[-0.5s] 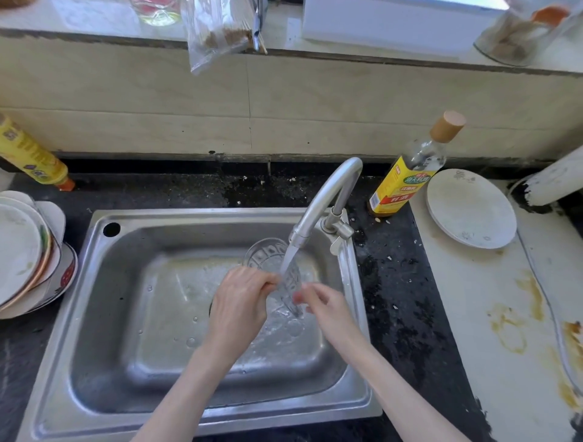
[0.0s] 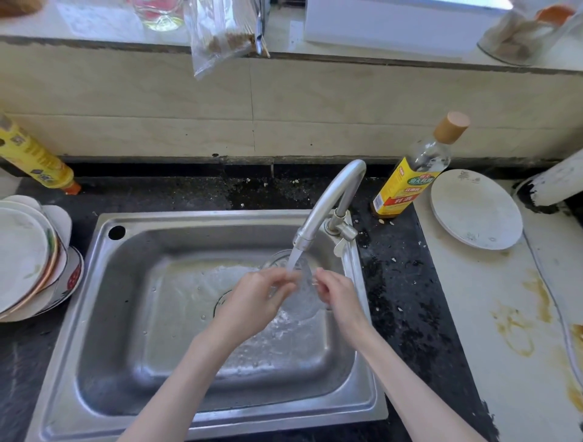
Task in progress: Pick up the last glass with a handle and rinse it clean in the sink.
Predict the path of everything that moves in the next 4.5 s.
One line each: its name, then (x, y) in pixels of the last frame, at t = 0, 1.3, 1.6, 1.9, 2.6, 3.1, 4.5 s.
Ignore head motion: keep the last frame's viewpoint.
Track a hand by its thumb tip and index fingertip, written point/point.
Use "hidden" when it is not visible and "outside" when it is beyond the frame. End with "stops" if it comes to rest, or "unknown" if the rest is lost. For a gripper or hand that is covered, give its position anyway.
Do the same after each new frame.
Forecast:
clear glass mug with handle: (293, 281) (301, 275) (292, 272) (293, 274) (288, 280) (285, 295) (305, 277)
left hand: (294, 283)/(303, 276) (307, 297)/(310, 297) (305, 301)/(313, 298) (300, 298)/(297, 297) (304, 282)/(310, 285) (314, 314)/(331, 291) (287, 291)/(277, 290)
right hand: (314, 268)/(321, 288) (310, 240)/(297, 250) (318, 251)/(287, 267) (311, 253)/(295, 273) (311, 252)/(286, 269) (299, 266)/(284, 280) (318, 266)/(294, 280)

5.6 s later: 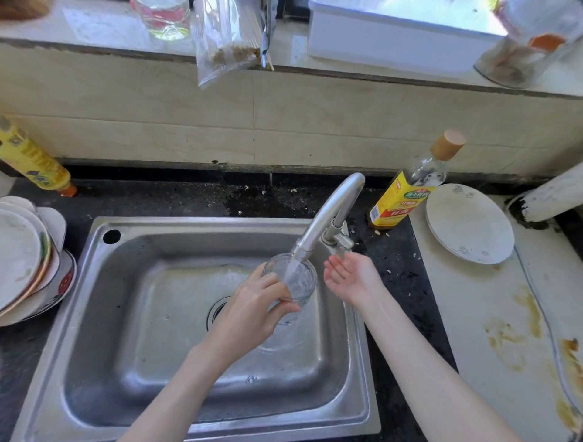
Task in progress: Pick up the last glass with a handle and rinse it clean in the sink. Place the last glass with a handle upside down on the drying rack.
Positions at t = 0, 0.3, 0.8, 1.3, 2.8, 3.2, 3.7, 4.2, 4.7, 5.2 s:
clear glass mug with handle: (289, 287) (295, 277) (291, 298) (292, 317) hidden hidden hidden hidden hidden hidden
left hand: (302, 296)/(287, 303) (307, 290)/(290, 297) (299, 305)/(294, 303) (290, 348)/(264, 288) unknown
right hand: (339, 253)/(330, 256) (364, 225)/(349, 234) (308, 295)/(276, 310) (314, 298)/(314, 299) unknown

